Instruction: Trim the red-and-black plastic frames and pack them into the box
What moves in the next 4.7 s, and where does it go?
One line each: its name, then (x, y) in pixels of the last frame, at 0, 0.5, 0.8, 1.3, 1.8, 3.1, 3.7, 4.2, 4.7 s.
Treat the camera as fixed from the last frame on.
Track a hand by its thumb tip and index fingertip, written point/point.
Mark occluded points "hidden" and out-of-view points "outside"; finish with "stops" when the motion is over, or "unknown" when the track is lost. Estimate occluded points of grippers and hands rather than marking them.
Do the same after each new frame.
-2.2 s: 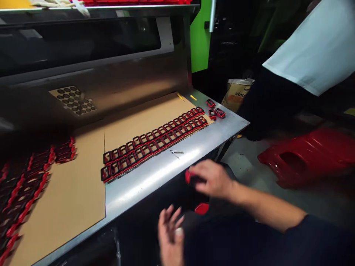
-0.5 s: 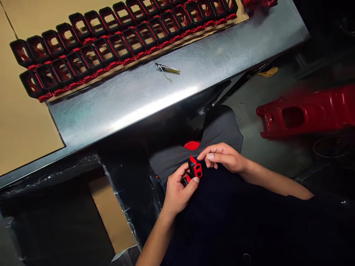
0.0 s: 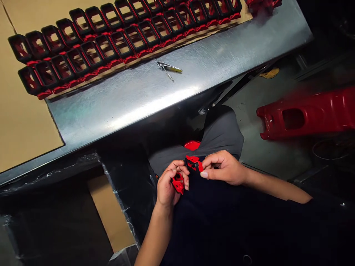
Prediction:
red-and-black plastic frame: (194, 163) (191, 169) (190, 171) (190, 172) (194, 173) (185, 175) (186, 177) (189, 178) (189, 178)
red-and-black plastic frame: (178, 183) (184, 183) (184, 184) (184, 185) (187, 185) (179, 189) (182, 192) stops
left hand: (178, 169)/(185, 164) (201, 180)/(182, 156) (200, 181)/(182, 158) (202, 181)/(182, 162) (202, 182)/(189, 160) (197, 191)/(179, 162) (190, 193)/(183, 162) (172, 175)/(202, 181) (173, 171)/(198, 182)
right hand: (200, 175)/(200, 175) (199, 180)/(196, 181) (199, 181)/(198, 184) (200, 177)/(192, 171) (196, 178)/(195, 176) (196, 174)/(193, 168) (195, 174)/(193, 168) (195, 175)/(193, 171) (194, 176)/(193, 173)

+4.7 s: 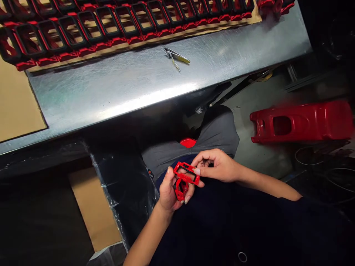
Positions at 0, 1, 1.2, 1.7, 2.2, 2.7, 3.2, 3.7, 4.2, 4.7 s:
red-and-black plastic frame: (187, 174) (179, 165) (182, 167) (188, 166) (194, 176) (194, 178) (194, 177) (192, 175) (189, 176) (173, 178)
red-and-black plastic frame: (181, 190) (171, 180) (174, 183) (179, 180) (182, 184) (183, 185) (183, 184) (182, 184) (178, 185) hidden
metal nail clippers: (176, 57) (176, 57) (179, 59) (209, 161) (211, 174) (210, 178) (210, 178) (208, 177) (204, 178) (198, 160)
left hand: (171, 166)/(195, 178) (188, 174)/(171, 153) (189, 174)/(171, 153) (197, 174)/(179, 150) (202, 198)/(185, 161) (203, 197)/(184, 160) (203, 196)/(185, 161) (202, 191)/(186, 158) (198, 189)/(183, 158) (186, 196)/(169, 162)
right hand: (192, 172)/(191, 170) (184, 103)/(189, 97) (176, 65)/(185, 55) (210, 161)/(206, 156) (211, 183)/(210, 182) (209, 188)/(208, 188) (208, 189)/(207, 188) (207, 189)/(203, 187) (203, 187)/(198, 187) (202, 170)/(200, 167)

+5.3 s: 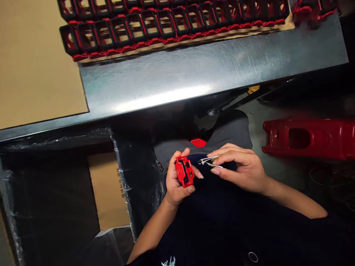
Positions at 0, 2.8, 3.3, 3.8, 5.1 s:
red-and-black plastic frame: hidden hidden hidden (89, 174) (204, 157)
metal nail clippers: (210, 161) (227, 50) stops

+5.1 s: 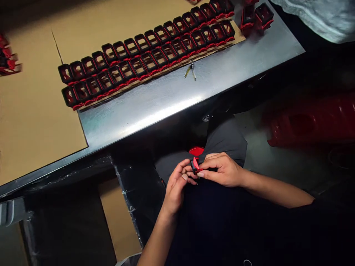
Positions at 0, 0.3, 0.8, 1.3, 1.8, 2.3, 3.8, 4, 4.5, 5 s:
red-and-black plastic frame: (195, 166) (195, 169) (196, 172) (190, 175) (196, 175) (200, 175) stops
left hand: (187, 171)/(190, 160) (202, 180)/(191, 159) (201, 181)/(187, 160) (202, 186)/(182, 166) (206, 185)/(190, 167) (204, 184)/(192, 163) (202, 183)/(195, 162) (203, 184)/(196, 162) (205, 189)/(190, 160) (199, 189)/(191, 162)
right hand: (198, 173)/(196, 175) (200, 172)/(196, 172) (200, 168)/(195, 167) (199, 174)/(196, 170) (198, 176)/(198, 175) (202, 159)/(205, 167) (201, 183)/(204, 179) (201, 164)/(203, 176) (202, 167)/(203, 176) (197, 173)/(200, 175)

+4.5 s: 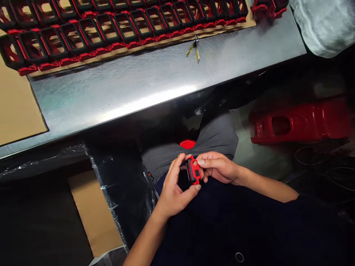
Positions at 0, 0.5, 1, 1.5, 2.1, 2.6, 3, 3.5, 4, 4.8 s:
red-and-black plastic frame: (193, 171) (194, 171) (187, 171) (183, 169) (183, 172) (178, 165) (176, 167) (178, 166) (186, 171) (187, 172)
metal nail clippers: (194, 48) (194, 48) (194, 48) (194, 48) (194, 48) (194, 48) (194, 48) (200, 46) (200, 166) (203, 171)
left hand: (198, 184)/(185, 154) (193, 185)/(185, 156) (194, 180)/(185, 156) (192, 185)/(175, 155) (195, 185)/(175, 160) (188, 170)/(164, 150) (189, 169)/(141, 159) (190, 168)/(148, 151) (199, 187)/(157, 157) (197, 189)/(168, 155)
right hand: (198, 162)/(198, 171) (192, 169)/(195, 170) (192, 177)/(188, 179) (195, 164)/(191, 162) (190, 174)/(187, 171) (206, 106)/(208, 99) (199, 54)/(212, 54) (200, 46)/(207, 48) (209, 162)/(202, 157) (203, 182)/(201, 182)

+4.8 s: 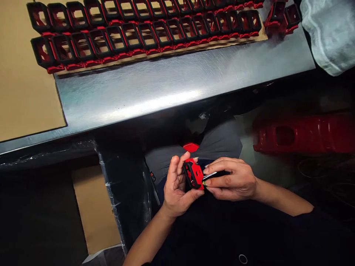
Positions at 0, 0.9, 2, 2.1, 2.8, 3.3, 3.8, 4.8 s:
red-and-black plastic frame: (194, 175) (191, 174) (188, 187) (189, 188) (190, 189) (185, 189) (55, 204) hidden
metal nail clippers: (210, 176) (206, 179) (204, 66) stops
left hand: (202, 193)/(176, 157) (200, 190)/(183, 159) (196, 192)/(178, 185) (197, 192)/(179, 186) (199, 196)/(181, 184) (197, 195)/(174, 180) (77, 185)/(63, 188) unknown
right hand: (209, 186)/(207, 186) (208, 188)/(202, 189) (189, 185)/(187, 186) (190, 184)/(189, 186) (198, 183)/(193, 191) (195, 159)/(199, 168) (185, 149)/(194, 155) (177, 151)/(186, 155)

